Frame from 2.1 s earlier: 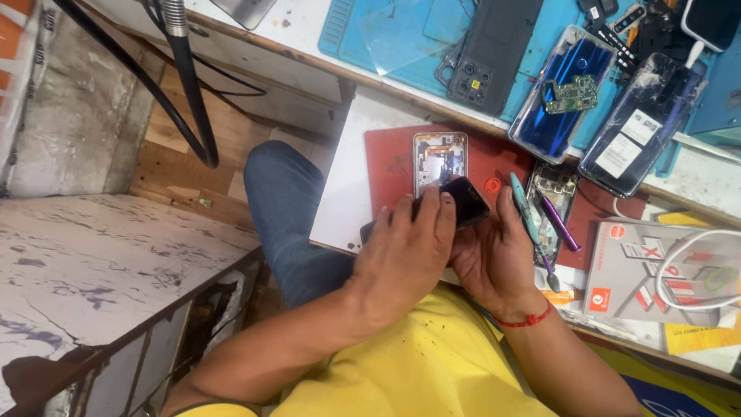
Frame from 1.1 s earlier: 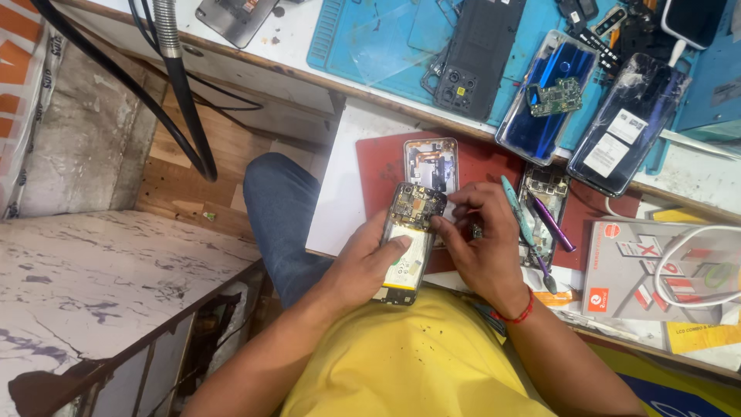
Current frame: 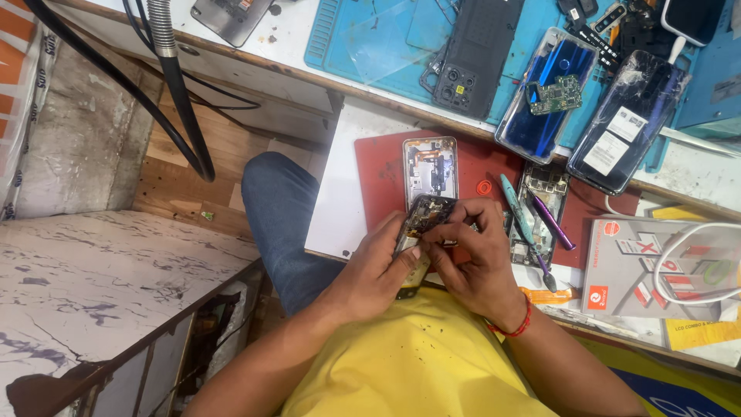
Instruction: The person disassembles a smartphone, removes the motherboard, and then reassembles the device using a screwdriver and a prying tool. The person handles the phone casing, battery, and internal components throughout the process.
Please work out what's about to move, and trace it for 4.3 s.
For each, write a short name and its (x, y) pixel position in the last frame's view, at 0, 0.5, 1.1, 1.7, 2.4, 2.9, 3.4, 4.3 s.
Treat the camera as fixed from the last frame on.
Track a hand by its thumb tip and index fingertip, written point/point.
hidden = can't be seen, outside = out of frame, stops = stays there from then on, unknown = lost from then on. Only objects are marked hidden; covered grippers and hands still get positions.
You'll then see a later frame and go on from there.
phone body with screen and white battery: (417, 246) (414, 241) (418, 246) (414, 245) (417, 194) (364, 211) (380, 216) (376, 211)
dark motherboard with copper patch: (427, 215) (421, 209) (429, 217) (424, 214) (435, 213) (456, 211) (453, 214) (424, 226)
left hand: (415, 249)/(420, 228) (406, 238)/(424, 219) (416, 240)/(426, 231) (411, 238)/(421, 229) (397, 222)/(407, 186) (360, 204)/(350, 166) (377, 214)/(358, 178) (397, 192)/(455, 203)
right hand: (431, 245)/(431, 233) (455, 243)/(455, 239) (449, 240)/(452, 233) (444, 237)/(450, 230) (477, 200)/(445, 189) (468, 230)/(463, 192) (461, 222)/(455, 216) (432, 240)/(433, 232)

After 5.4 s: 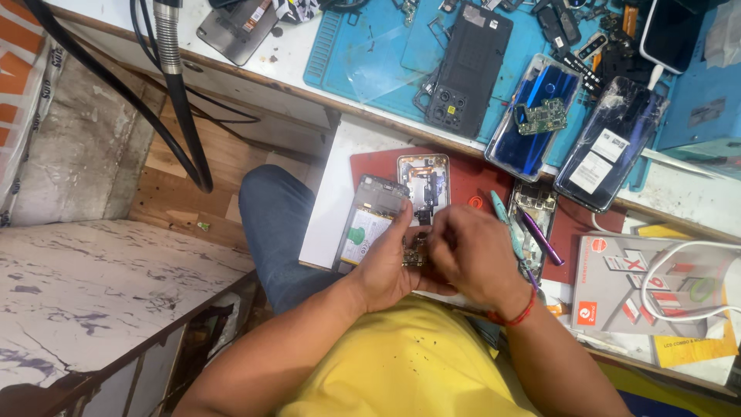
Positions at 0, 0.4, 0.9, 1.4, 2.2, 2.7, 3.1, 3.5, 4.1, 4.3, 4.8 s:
phone body with screen and white battery: (370, 225) (370, 225) (370, 225) (373, 223) (372, 231) (362, 232) (371, 236) (359, 228) (367, 233) (370, 234) (378, 242)
dark motherboard with copper patch: (417, 249) (413, 251) (425, 243) (452, 232) (462, 198) (477, 200) (470, 204) (476, 204) (432, 204) (431, 202) (389, 175)
rose gold phone back cover: (423, 203) (423, 203) (423, 203) (423, 203) (423, 203) (420, 228) (409, 237) (422, 229) (412, 226) stops
left hand: (399, 206)/(451, 238) (386, 206)/(445, 235) (391, 213)/(431, 221) (393, 248)/(376, 205) (381, 252)/(355, 222) (357, 244)/(351, 227) (370, 245)/(371, 225) (356, 241)/(352, 219) (362, 244)/(362, 224) (364, 247)/(365, 226) (370, 254)/(372, 235)
right hand: (433, 238)/(438, 233) (451, 226)/(451, 223) (451, 251)/(448, 240) (470, 242)/(472, 233) (448, 229)/(462, 201) (461, 231)/(481, 204) (455, 243)/(478, 211) (459, 235)/(482, 208) (428, 236)/(436, 203) (424, 234)/(436, 202) (382, 213)/(390, 179)

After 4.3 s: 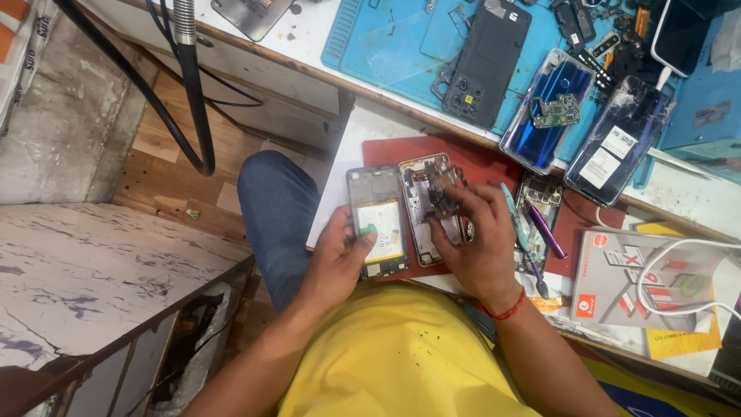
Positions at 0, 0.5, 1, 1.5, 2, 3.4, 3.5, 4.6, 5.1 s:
phone body with screen and white battery: (377, 221) (385, 230) (377, 222) (371, 223) (373, 227) (375, 227) (373, 226) (369, 223) (387, 203)
dark motherboard with copper patch: (446, 190) (406, 161) (456, 197) (463, 197) (452, 169) (486, 202) stops
rose gold phone back cover: (432, 210) (432, 210) (432, 210) (432, 210) (432, 210) (432, 210) (432, 210) (405, 216) (388, 219)
left hand: (373, 233)/(373, 213) (379, 241)/(380, 223) (373, 233)/(371, 216) (367, 235)/(366, 213) (368, 238)/(369, 221) (368, 239)/(370, 221) (366, 237)/(369, 220) (355, 221)/(383, 219) (375, 226)/(388, 215)
right hand: (436, 222)/(450, 190) (395, 199)/(407, 164) (418, 254)/(465, 200) (426, 240)/(467, 192) (428, 211)/(457, 166) (484, 232)/(509, 203) (450, 240)/(477, 208) (433, 235)/(428, 211) (417, 238)/(425, 213)

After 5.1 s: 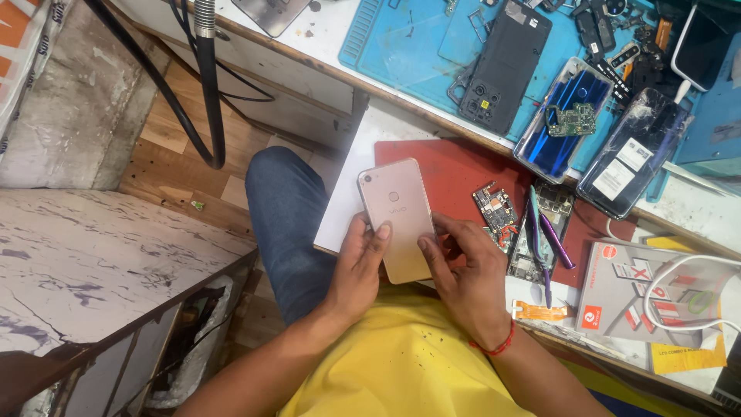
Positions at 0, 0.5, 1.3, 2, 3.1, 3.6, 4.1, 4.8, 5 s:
phone body with screen and white battery: (395, 203) (415, 183) hidden hidden hidden hidden hidden hidden hidden
dark motherboard with copper patch: (496, 206) (496, 206) (496, 205) (402, 231) (436, 27) (458, 32) stops
rose gold phone back cover: (397, 220) (396, 226) (399, 229) (391, 223) (437, 21) (459, 37) stops
green circuit board: (505, 236) (505, 236) (505, 236) (505, 236) (505, 236) (505, 236) (504, 243) (443, 212) (445, 214)
teal and purple toothbrush: (537, 243) (537, 243) (537, 243) (537, 243) (537, 243) (537, 243) (547, 241) (563, 229) (563, 229)
purple screwdriver: (556, 241) (556, 241) (556, 241) (556, 241) (556, 241) (556, 241) (566, 248) (574, 234) (574, 234)
small irregular orange plastic piece: (507, 233) (507, 233) (507, 233) (507, 233) (507, 233) (507, 233) (506, 237) (454, 210) (457, 219)
left hand: (383, 226)/(396, 216) (385, 230)/(390, 218) (389, 231)/(396, 218) (386, 224)/(390, 206) (433, 15)/(408, 8) (435, 60)/(425, 38) (504, 261)/(504, 228) (452, 234)/(451, 202) (455, 222)/(456, 212)
right hand: (425, 241)/(434, 216) (422, 244)/(431, 217) (486, 216)/(501, 196) (414, 261)/(444, 222) (437, 277)/(455, 258) (446, 277)/(458, 267) (549, 250)/(566, 239) (514, 261)/(539, 251) (509, 262)/(531, 256)

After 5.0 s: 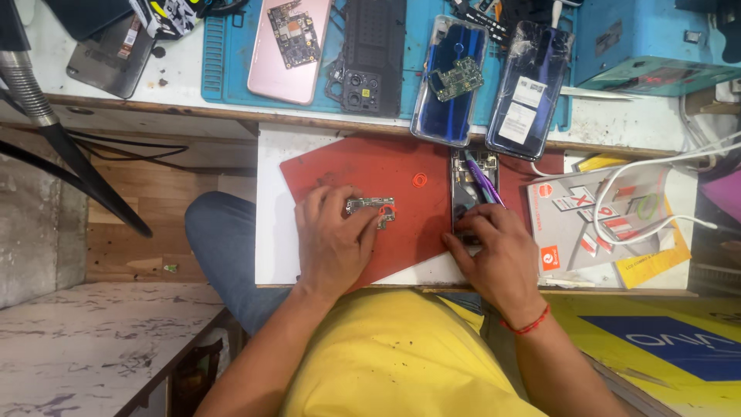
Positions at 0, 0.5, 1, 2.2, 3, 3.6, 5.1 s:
dark phone frame without battery: (474, 199) (474, 199) (487, 202) (427, 266) (419, 278) (421, 278) (396, 270)
teal and purple toothbrush: (482, 188) (512, 216) (493, 232) stops
purple screwdriver: (492, 189) (517, 198) (502, 204) stops
small irregular orange plastic piece: (383, 213) (482, 230) hidden hidden hidden hidden (464, 213)
left hand: (377, 219)/(372, 211) (465, 232)/(471, 224) (412, 251)/(417, 241) (412, 280)/(415, 240) (392, 274)/(403, 241) (385, 272)/(403, 243) (371, 243)/(366, 226)
right hand: (444, 237)/(462, 223) (530, 217)/(534, 207) (461, 243)/(475, 243) (447, 239)/(440, 204) (445, 222)/(430, 207) (445, 217)/(432, 204) (434, 241)/(430, 220)

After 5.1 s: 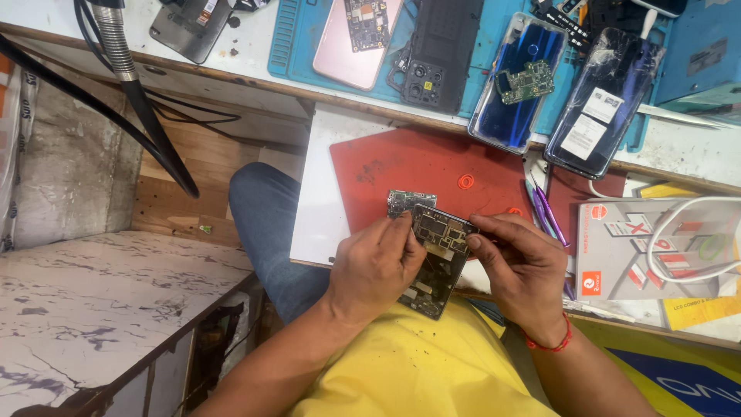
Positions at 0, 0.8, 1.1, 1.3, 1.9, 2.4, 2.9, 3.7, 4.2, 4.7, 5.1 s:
dark phone frame without battery: (434, 262) (443, 253) (443, 245) (446, 241) (444, 238) (450, 227) stops
left hand: (412, 232)/(409, 215) (434, 251)/(438, 231) (435, 249)/(434, 216) (435, 248)/(435, 215) (432, 248)/(440, 212) (434, 239)/(441, 217) (438, 247)/(447, 217) (435, 248)/(445, 218) (434, 247)/(440, 217) (430, 248)/(439, 217) (438, 240)/(440, 220)
right hand: (474, 241)/(474, 219) (443, 239)/(444, 230) (445, 235)/(443, 221) (443, 234)/(445, 218) (448, 233)/(450, 224) (442, 243)/(446, 229) (434, 239)/(436, 229) (435, 239)/(437, 234) (434, 240)/(440, 236) (432, 238)/(438, 237) (456, 250)/(474, 244)

